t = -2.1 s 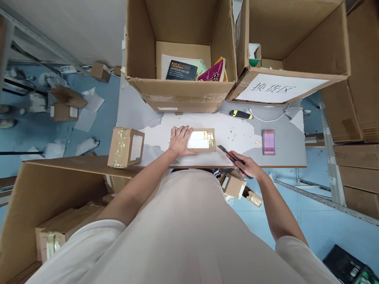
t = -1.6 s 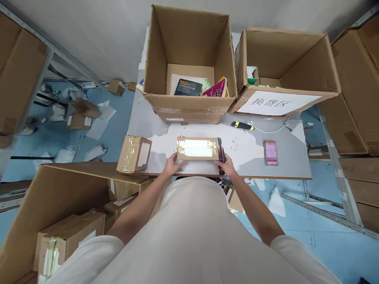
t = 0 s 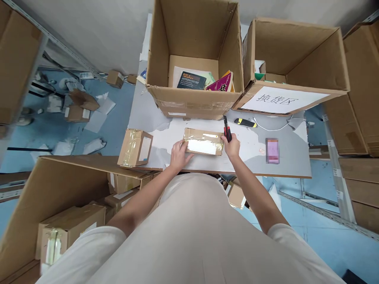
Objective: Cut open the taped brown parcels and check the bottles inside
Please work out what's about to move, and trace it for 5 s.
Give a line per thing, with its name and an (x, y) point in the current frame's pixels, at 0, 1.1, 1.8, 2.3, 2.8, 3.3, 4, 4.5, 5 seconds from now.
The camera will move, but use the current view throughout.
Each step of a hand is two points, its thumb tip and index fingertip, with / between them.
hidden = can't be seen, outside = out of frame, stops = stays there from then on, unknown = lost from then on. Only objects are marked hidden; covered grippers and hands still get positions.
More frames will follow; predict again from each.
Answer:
red and black utility knife: (227, 131) (209, 144) (236, 157) (225, 147) (224, 149) (224, 151) (223, 153) (224, 159) (225, 157)
left hand: (193, 152)/(189, 142) (191, 153)/(193, 149) (202, 156)/(200, 135) (206, 154)/(202, 132) stops
right hand: (224, 136)/(227, 137) (215, 144)/(211, 143) (238, 158)/(238, 147) (228, 160)/(227, 145) (229, 165)/(227, 150) (228, 168)/(228, 152) (226, 167)/(226, 152) (224, 172)/(225, 156) (230, 170)/(227, 155)

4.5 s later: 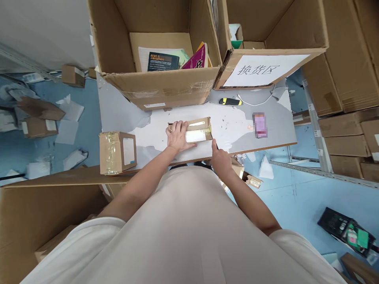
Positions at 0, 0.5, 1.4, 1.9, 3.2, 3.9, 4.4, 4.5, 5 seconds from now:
red and black utility knife: (214, 144) (215, 142) (213, 133) (214, 135) (211, 138) (219, 139) (210, 122) (211, 122) (209, 151)
left hand: (195, 144)/(187, 122) (196, 142)/(187, 123) (196, 144)/(187, 122) (196, 145)/(187, 123) (195, 145)/(189, 125) (175, 124)/(171, 116) (183, 150)/(181, 150) (184, 151)/(181, 151) (184, 110)/(186, 107)
right hand: (217, 156)/(215, 140) (222, 153)/(217, 139) (220, 147)/(216, 132) (218, 149)/(215, 133) (218, 151)/(214, 137) (218, 138)/(216, 138) (210, 121)/(209, 120) (210, 122)/(210, 122) (211, 149)/(207, 150)

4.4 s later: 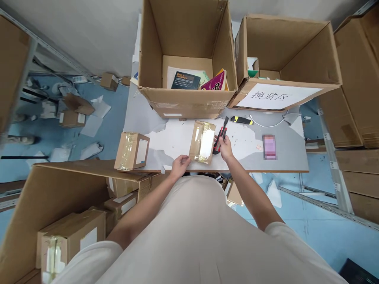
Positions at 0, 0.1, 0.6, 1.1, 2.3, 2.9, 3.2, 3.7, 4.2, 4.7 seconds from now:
red and black utility knife: (220, 136) (221, 137) (216, 164) (225, 136) (217, 152) (219, 147) (221, 151) (217, 149) (219, 159) (228, 144)
left hand: (191, 159)/(189, 159) (191, 160)/(189, 159) (198, 122)/(200, 120) (179, 150)/(177, 150) (202, 156)/(198, 130) (201, 157)/(198, 131) (201, 157)/(198, 131) (201, 156)/(198, 131) (201, 157)/(198, 131) (189, 160)/(189, 147)
right hand: (220, 136)/(220, 135) (220, 137)/(220, 137) (218, 162)/(214, 163) (224, 136)/(222, 136) (220, 164)/(219, 147) (223, 156)/(225, 145) (225, 157)/(225, 145) (221, 159)/(218, 142) (224, 171)/(223, 157) (230, 153)/(232, 144)

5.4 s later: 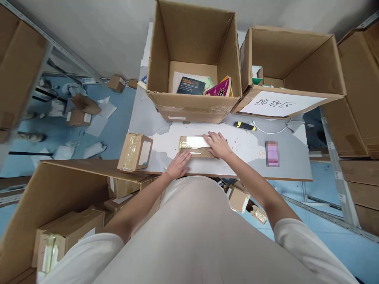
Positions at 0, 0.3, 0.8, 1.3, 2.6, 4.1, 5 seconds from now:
small taped brown parcel: (199, 147) (200, 147) (199, 144) (200, 149) (201, 148) (203, 147) (197, 134)
green product box: hidden hidden hidden (203, 148) (202, 148) (195, 143) (201, 156)
left hand: (188, 168)/(192, 154) (189, 169)/(192, 154) (188, 163)/(180, 142) (183, 160)/(184, 133) (189, 162)/(188, 135) (190, 160)/(187, 134) (198, 160)/(196, 140)
right hand: (209, 147)/(205, 136) (210, 135)/(209, 134) (211, 151)/(208, 147) (210, 165)/(204, 161) (208, 147)/(208, 143) (195, 151)/(189, 140) (202, 165)/(195, 154)

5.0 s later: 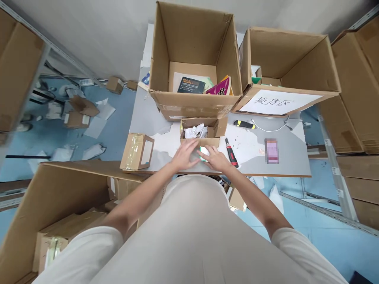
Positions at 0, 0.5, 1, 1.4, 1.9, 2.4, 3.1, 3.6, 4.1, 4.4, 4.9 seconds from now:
green product box: (203, 153) (210, 156) (204, 157) (201, 161) (202, 162) (200, 160) (200, 165) (204, 168) stops
cream white bottle: hidden hidden hidden hidden hidden (200, 158) (214, 142) (211, 133) (217, 133) (219, 133) (221, 135)
left hand: (200, 158)/(198, 138) (210, 162)/(213, 146) (189, 158)/(189, 150) (193, 165)/(197, 160) (200, 168)/(199, 148) (202, 170)/(201, 148) (204, 173)/(200, 145) (184, 151)/(204, 149) (205, 163)/(201, 144) (198, 157)/(201, 149) (199, 157)/(205, 147)
right hand: (204, 162)/(197, 152) (206, 170)/(218, 151) (214, 164)/(220, 147) (205, 169)/(204, 150) (205, 171)/(200, 162) (205, 163)/(197, 157) (227, 138)/(229, 118) (236, 117)/(232, 97) (239, 115)/(234, 102) (248, 126)/(240, 105) (247, 123)/(242, 104)

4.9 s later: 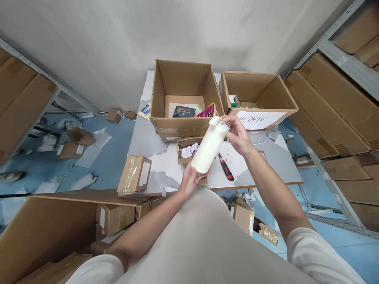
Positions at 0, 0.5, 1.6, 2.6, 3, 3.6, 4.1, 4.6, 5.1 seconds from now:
small taped brown parcel: (188, 150) (188, 150) (188, 150) (188, 150) (188, 150) (198, 144) stops
green product box: (203, 181) (203, 181) (197, 175) (199, 176) (198, 173) (200, 172) (209, 168) (211, 165) (220, 158)
left hand: (195, 167)/(199, 160) (185, 163)/(201, 164) (201, 182)/(195, 167) (201, 184)/(199, 170) (198, 184)/(197, 167) (190, 164)/(195, 152) (197, 158)/(195, 145) stops
right hand: (226, 134)/(222, 122) (216, 134)/(210, 122) (197, 183)/(196, 171) (203, 177)/(198, 171) (202, 180)/(196, 176) (202, 180)/(197, 174) (212, 173)/(207, 169) (211, 173)/(210, 158) (223, 167)/(227, 149)

